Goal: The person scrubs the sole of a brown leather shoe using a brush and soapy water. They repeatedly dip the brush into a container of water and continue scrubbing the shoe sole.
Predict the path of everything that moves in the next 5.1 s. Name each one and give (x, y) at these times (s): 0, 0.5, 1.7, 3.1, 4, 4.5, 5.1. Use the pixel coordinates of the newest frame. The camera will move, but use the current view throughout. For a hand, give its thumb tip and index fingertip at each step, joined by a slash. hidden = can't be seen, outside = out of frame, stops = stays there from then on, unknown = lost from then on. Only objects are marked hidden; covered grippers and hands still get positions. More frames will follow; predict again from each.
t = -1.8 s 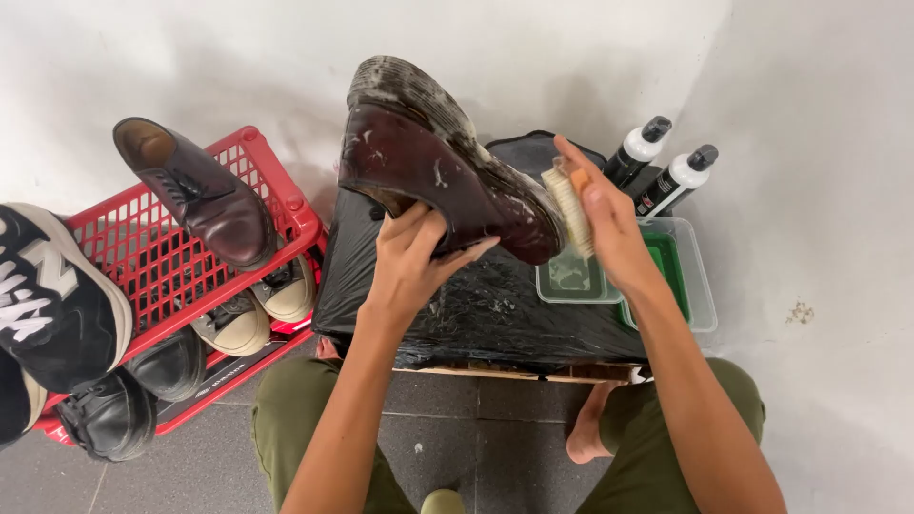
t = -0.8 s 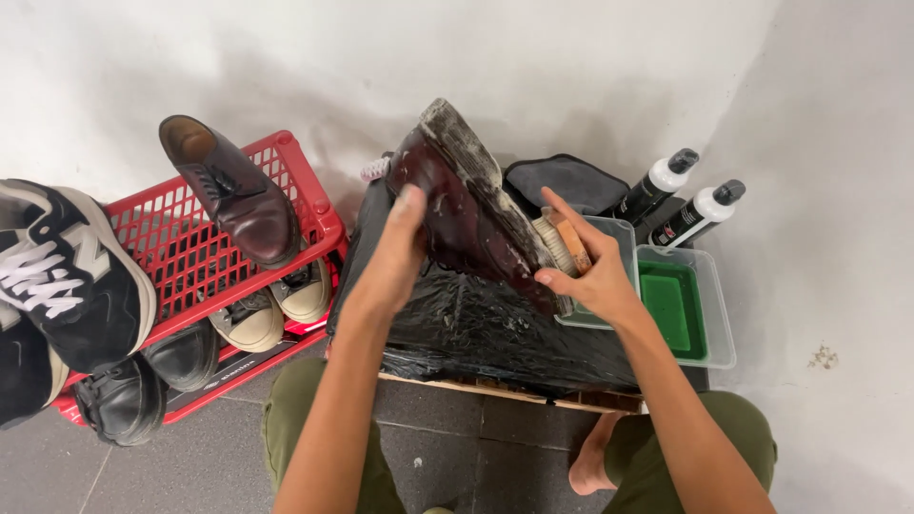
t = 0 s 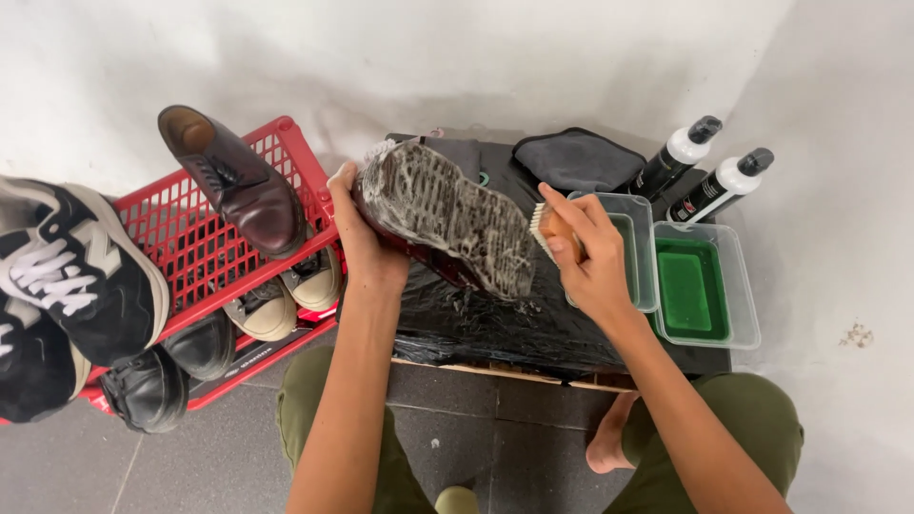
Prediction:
brown leather shoe with soapy sole: (443, 217) (460, 234) (454, 230) (441, 204) (472, 238) (480, 240) (493, 245)
wooden scrub brush: (554, 231) (526, 259) (560, 242) (542, 241) (516, 289) (541, 262) (509, 271)
left hand: (351, 167)/(380, 165) (386, 170)/(410, 172) (358, 182)/(388, 166) (337, 187)/(342, 153) (478, 206)/(417, 172) (479, 212)/(435, 167) (493, 216)/(457, 175)
right hand: (555, 237)/(544, 188) (514, 286)/(512, 227) (522, 320)/(544, 200) (500, 289)/(534, 207) (480, 313)/(514, 270) (528, 276)/(549, 226) (506, 283)/(499, 246)

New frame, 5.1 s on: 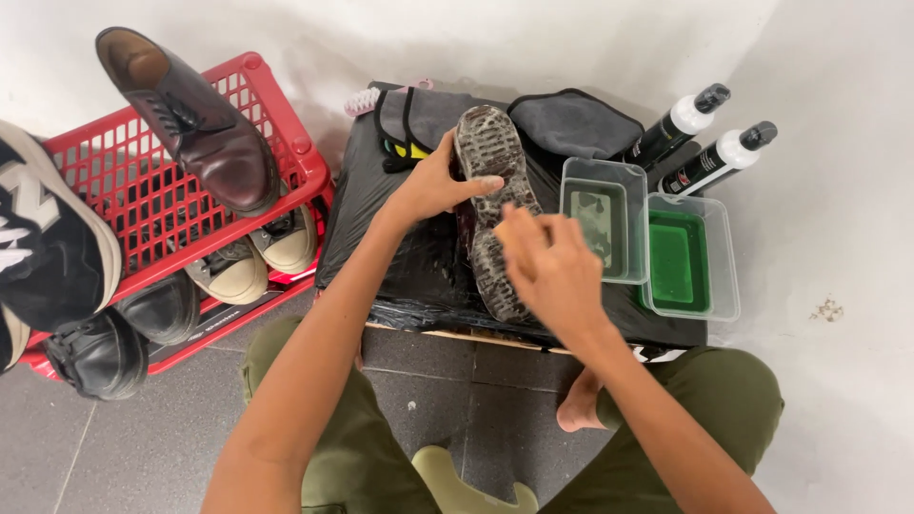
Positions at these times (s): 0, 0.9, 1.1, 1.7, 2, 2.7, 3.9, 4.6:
wooden scrub brush: (516, 237) (538, 251) (510, 268) (527, 247) (547, 242) (557, 235) (505, 197) (519, 150)
left hand: (499, 177)/(458, 130) (519, 185)/(461, 137) (523, 185)/(461, 137) (527, 179)/(462, 133) (529, 178)/(462, 135) (526, 182)/(463, 134) (493, 174)/(460, 137) (503, 208)/(459, 136)
right hand: (511, 249)/(507, 210) (528, 258)/(542, 219) (498, 284)/(506, 241) (513, 258)/(523, 218) (534, 256)/(545, 214) (543, 245)/(559, 205) (495, 212)/(495, 168) (505, 162)/(512, 121)

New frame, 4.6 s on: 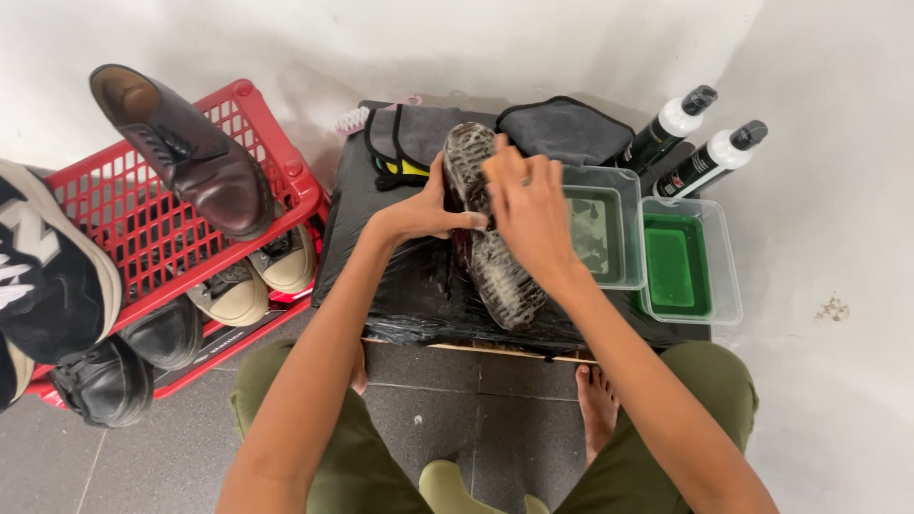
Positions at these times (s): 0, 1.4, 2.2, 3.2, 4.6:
wooden scrub brush: (503, 170) (499, 155) (504, 253) (513, 182) (511, 240)
right hand: (490, 182)/(494, 142) (490, 165)/(491, 138) (504, 269)/(491, 237) (507, 204)/(521, 179) (508, 260)/(519, 247)

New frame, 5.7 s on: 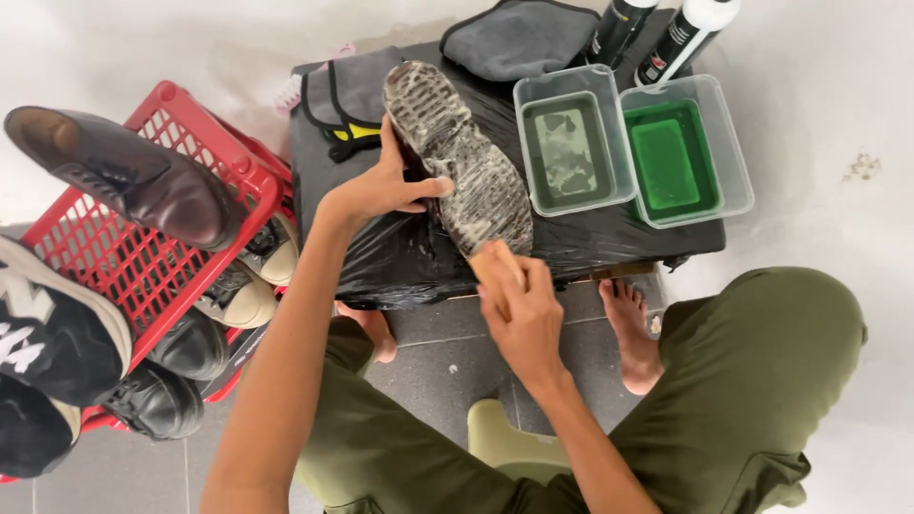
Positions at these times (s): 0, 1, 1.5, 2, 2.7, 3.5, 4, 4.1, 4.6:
brown leather shoe with soapy sole: (458, 161) (457, 166) (454, 157) (447, 160) (447, 172) (444, 184) (432, 155) (431, 140) (444, 152)
wooden scrub brush: (496, 267) (523, 252) (480, 234) (472, 219) (475, 238) (498, 121) (500, 124) (503, 109) (513, 91)
left hand: (459, 193)/(390, 117) (454, 185)/(390, 116) (450, 184)/(384, 117) (449, 189)/(386, 120) (448, 185)/(380, 120) (434, 170)/(367, 130) (405, 150)/(337, 95) (399, 142)/(336, 85) (349, 111)/(442, 113)
right hand: (480, 287)/(488, 260) (510, 264)/(528, 232) (469, 252)/(479, 222) (461, 239)/(472, 205) (464, 264)/(471, 220) (483, 87)/(474, 98) (473, 127)/(471, 101) (463, 120)/(479, 88) (480, 114)/(509, 54)

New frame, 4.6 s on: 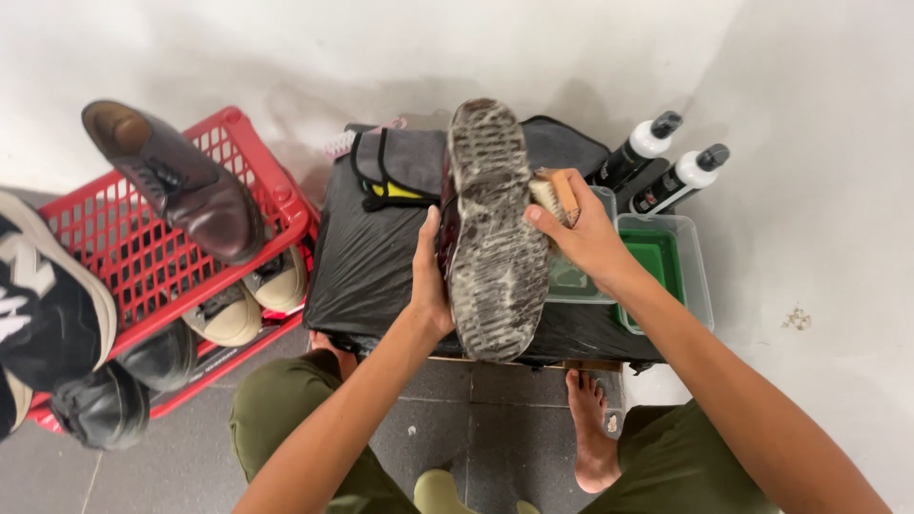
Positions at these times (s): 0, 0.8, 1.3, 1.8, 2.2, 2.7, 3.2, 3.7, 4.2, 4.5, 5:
brown leather shoe with soapy sole: (493, 231) (511, 231) (495, 236) (506, 250) (512, 267) (510, 270) (505, 270) (501, 265) (507, 253) (480, 214) (423, 170)
wooden scrub brush: (556, 198) (532, 221) (537, 256) (522, 247) (531, 245) (568, 236) (612, 202) (552, 184) (593, 150) (510, 203) (501, 200)
left hand: (445, 189)/(498, 201) (481, 190)/(529, 213) (463, 194)/(508, 218) (476, 207)/(516, 234) (486, 232)/(481, 227) (506, 240)/(496, 230) (455, 259)/(460, 255) (495, 241)/(492, 223) (490, 230)/(478, 213) (439, 196)/(495, 199) (385, 140)/(419, 152)
right hand: (529, 210)/(556, 169) (520, 246)/(528, 217) (522, 279)/(525, 261) (501, 268)/(504, 246) (513, 270)/(515, 248) (554, 255)/(554, 233) (588, 219)/(605, 201) (532, 206)/(544, 189) (574, 171)/(589, 150) (485, 237)/(495, 194) (496, 216)/(505, 212)

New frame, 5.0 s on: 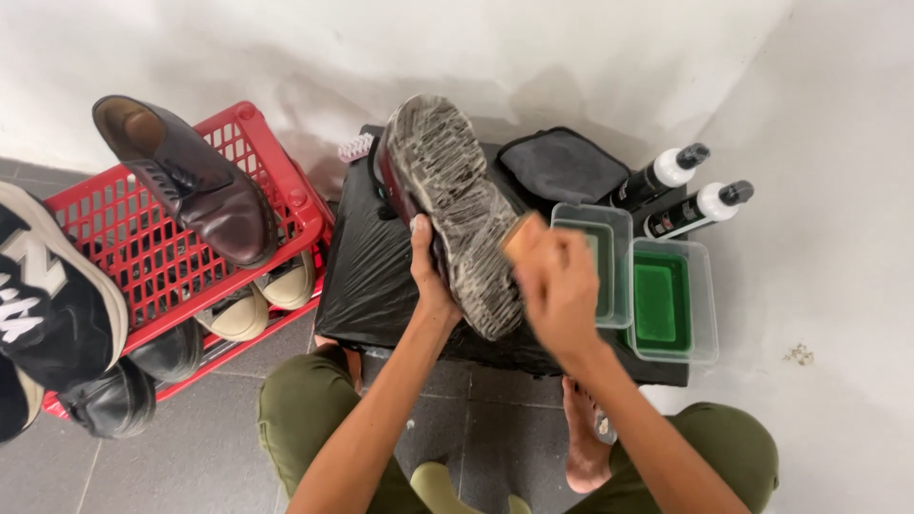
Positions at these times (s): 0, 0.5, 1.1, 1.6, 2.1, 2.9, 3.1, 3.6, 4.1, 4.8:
brown leather shoe with soapy sole: (454, 214) (432, 209) (432, 206) (438, 219) (422, 218) (475, 226) (506, 240) (512, 245) (516, 249) (494, 272)
wooden scrub brush: (527, 243) (487, 292) (480, 315) (520, 248) (497, 292) (544, 264) (545, 269) (570, 254) (611, 230) (584, 240)
left hand: (423, 194)/(447, 188) (399, 196)/(420, 181) (411, 179)/(426, 164) (402, 195)/(423, 189) (380, 212)/(420, 194) (481, 235)/(416, 198) (511, 263)/(476, 211) (517, 268)/(482, 216) (514, 273)/(481, 220) (461, 251)/(472, 226)
right hand: (522, 259)/(530, 252) (475, 313)/(486, 295) (466, 335)/(477, 316) (514, 267)/(522, 250) (488, 313)/(488, 281) (524, 284)/(537, 271) (525, 281)/(536, 276) (545, 264)/(552, 262) (586, 241)/(599, 243) (583, 258)/(582, 251)

